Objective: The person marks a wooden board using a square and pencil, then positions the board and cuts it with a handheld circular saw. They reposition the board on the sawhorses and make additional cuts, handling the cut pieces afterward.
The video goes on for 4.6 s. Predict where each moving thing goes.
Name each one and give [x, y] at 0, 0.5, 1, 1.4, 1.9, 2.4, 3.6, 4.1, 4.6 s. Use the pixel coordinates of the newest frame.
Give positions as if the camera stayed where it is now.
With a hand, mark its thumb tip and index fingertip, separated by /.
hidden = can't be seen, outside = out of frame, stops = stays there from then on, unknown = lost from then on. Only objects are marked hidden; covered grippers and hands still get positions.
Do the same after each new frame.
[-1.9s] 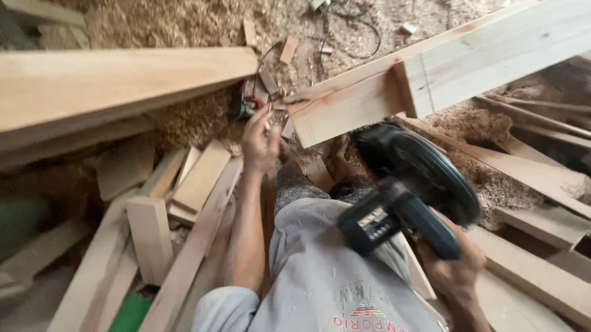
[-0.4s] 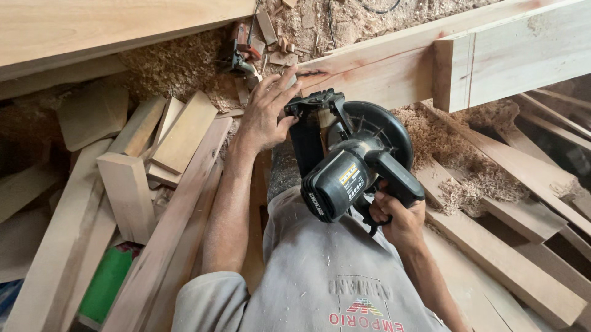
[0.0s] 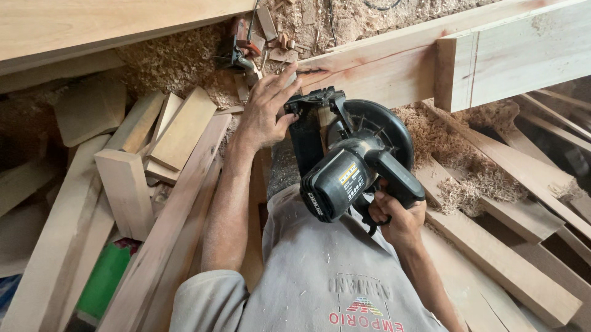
black circular saw: [351, 157] [350, 155] [351, 152] [353, 147] [350, 140] [350, 132] [348, 112] [349, 104] [346, 99]
left hand: [293, 120]/[300, 81] [294, 117]/[301, 81] [295, 114]/[302, 79] [296, 111]/[303, 78] [295, 102]/[299, 68] [295, 96]/[294, 61] [288, 74]/[288, 48] [287, 65]/[285, 45] [285, 63]/[285, 55]
right hand: [381, 196]/[383, 185] [380, 195]/[383, 183] [381, 190]/[386, 181] [384, 185]/[388, 177] [385, 180]/[390, 171] [386, 172]/[390, 162] [386, 151]/[389, 142] [388, 143]/[389, 132] [386, 135]/[389, 126]

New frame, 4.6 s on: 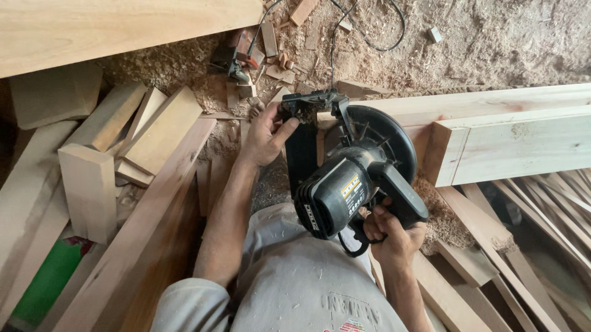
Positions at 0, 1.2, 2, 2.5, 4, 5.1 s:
black circular saw: [349, 168] [351, 142] [407, 231] [449, 290] [426, 299] [345, 297]
left hand: [297, 121]/[296, 109] [298, 128]/[293, 111] [364, 235]/[363, 208] [430, 306]/[475, 310] [382, 241]/[395, 228] [338, 133]/[338, 117]
right hand: [381, 211]/[385, 203] [383, 184]/[386, 171] [400, 290]/[417, 276] [406, 310]/[413, 304] [399, 293]/[425, 274] [302, 287]/[334, 270]

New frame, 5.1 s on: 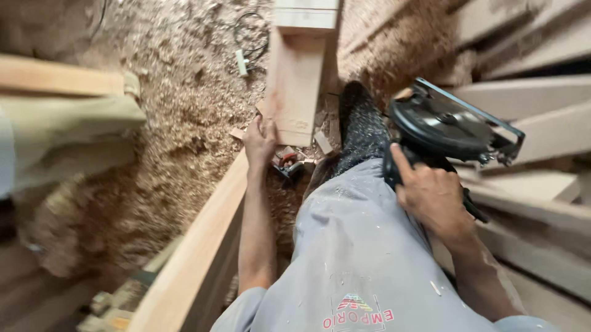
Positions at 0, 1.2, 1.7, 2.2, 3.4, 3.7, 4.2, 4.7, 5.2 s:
black circular saw: [443, 138] [491, 48] [464, 43] [409, 104] [369, 182] [386, 195] [339, 213] [288, 213] [278, 195]
left hand: [270, 118]/[264, 115] [261, 97]/[259, 112] [261, 99]/[269, 111] [280, 97]/[273, 102] [276, 100]/[271, 102] [276, 100]/[271, 101] [279, 105]/[272, 100] [277, 122]/[276, 105] [273, 124]/[277, 104]
right hand: [405, 185]/[396, 145] [446, 86]/[441, 55] [422, 85]/[416, 54] [370, 135]/[387, 103] [352, 193]/[376, 174] [367, 203]/[390, 185] [317, 206]/[344, 203] [273, 211]/[298, 215] [264, 198]/[290, 198]

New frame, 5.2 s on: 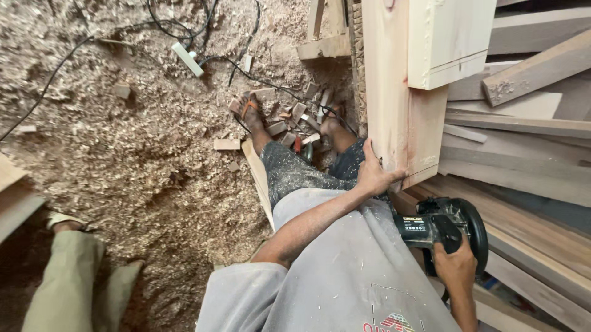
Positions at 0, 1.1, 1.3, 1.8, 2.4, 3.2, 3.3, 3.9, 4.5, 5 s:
black circular saw: [443, 232] [374, 234] [345, 226] [302, 243] [256, 275] [209, 231] [211, 232] [254, 227] [271, 188] [270, 187]
left hand: [405, 174]/[367, 138] [385, 152]/[362, 134] [388, 151]/[369, 136] [279, 186]/[279, 175] [276, 188]/[282, 179] [394, 151]/[410, 151] [402, 153]/[427, 147] [413, 141]/[438, 132] [407, 157]/[429, 149] [408, 157]/[428, 147]
right hand: [438, 242]/[454, 229] [345, 241]/[357, 219] [311, 245]/[318, 217] [256, 259]/[266, 227] [228, 253]/[252, 242] [186, 196]/[209, 198] [182, 187]/[210, 189] [254, 196]/[251, 192] [265, 149]/[266, 149] [327, 154]/[333, 154]

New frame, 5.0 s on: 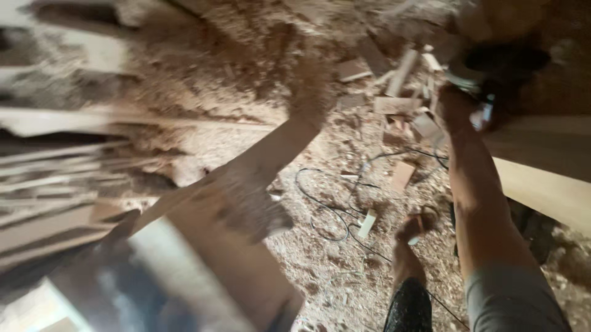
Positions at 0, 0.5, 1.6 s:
red circular saw: [471, 88] [382, 163] outside
left hand: [202, 285]/[162, 228] [158, 288]/[120, 237] [80, 258]/[10, 248]
right hand: [439, 84]/[440, 62] [324, 211]/[317, 194] outside

